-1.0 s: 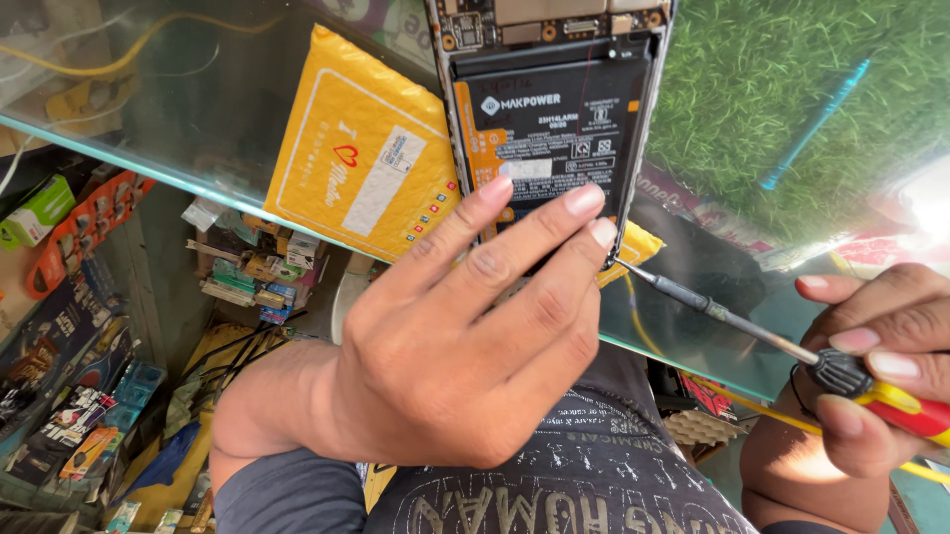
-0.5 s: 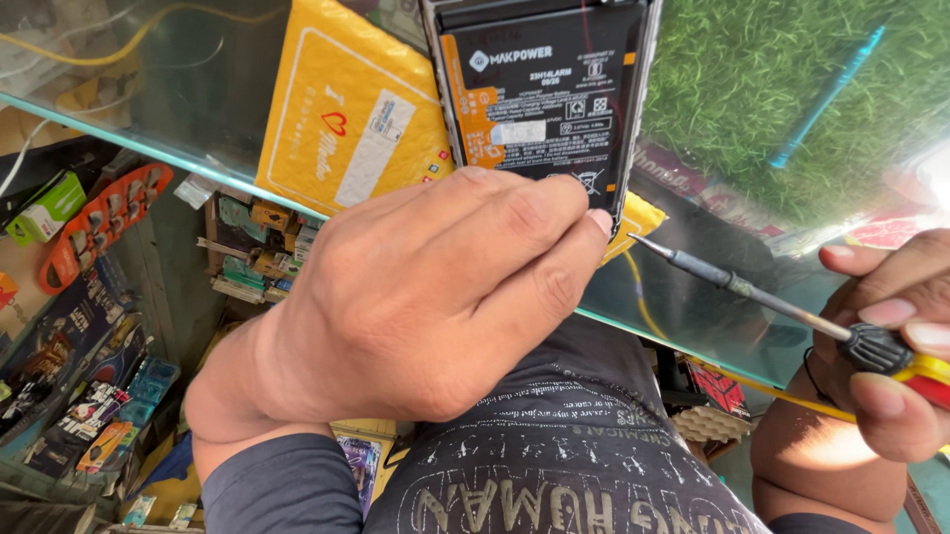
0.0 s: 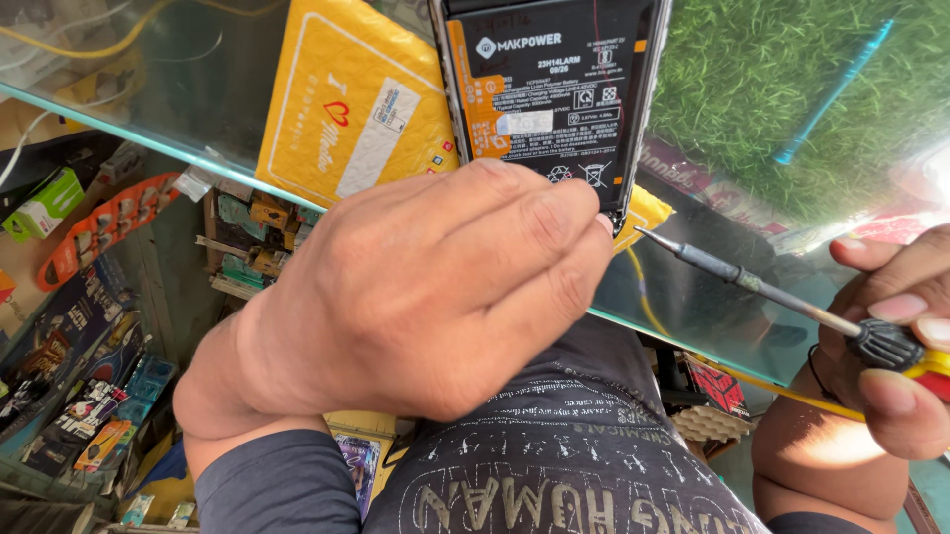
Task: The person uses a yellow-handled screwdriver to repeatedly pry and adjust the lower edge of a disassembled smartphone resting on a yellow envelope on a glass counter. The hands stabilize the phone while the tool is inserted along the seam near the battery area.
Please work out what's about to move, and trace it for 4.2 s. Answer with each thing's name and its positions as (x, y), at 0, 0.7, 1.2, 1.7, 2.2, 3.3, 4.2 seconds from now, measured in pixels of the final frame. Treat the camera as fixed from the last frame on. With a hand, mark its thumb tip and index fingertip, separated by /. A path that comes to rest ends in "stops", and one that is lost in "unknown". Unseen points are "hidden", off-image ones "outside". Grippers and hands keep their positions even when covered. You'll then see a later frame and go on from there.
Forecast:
red and yellow handled tool (soldering iron): (855, 331) (849, 326) (828, 322) (830, 321) (828, 320) (822, 316) (820, 316)
right hand: (894, 383)/(920, 323) (874, 376)/(933, 317) (852, 371)/(910, 324) (852, 371)/(916, 320) (848, 371)/(912, 319) (845, 367)/(914, 321) (832, 366)/(906, 320)

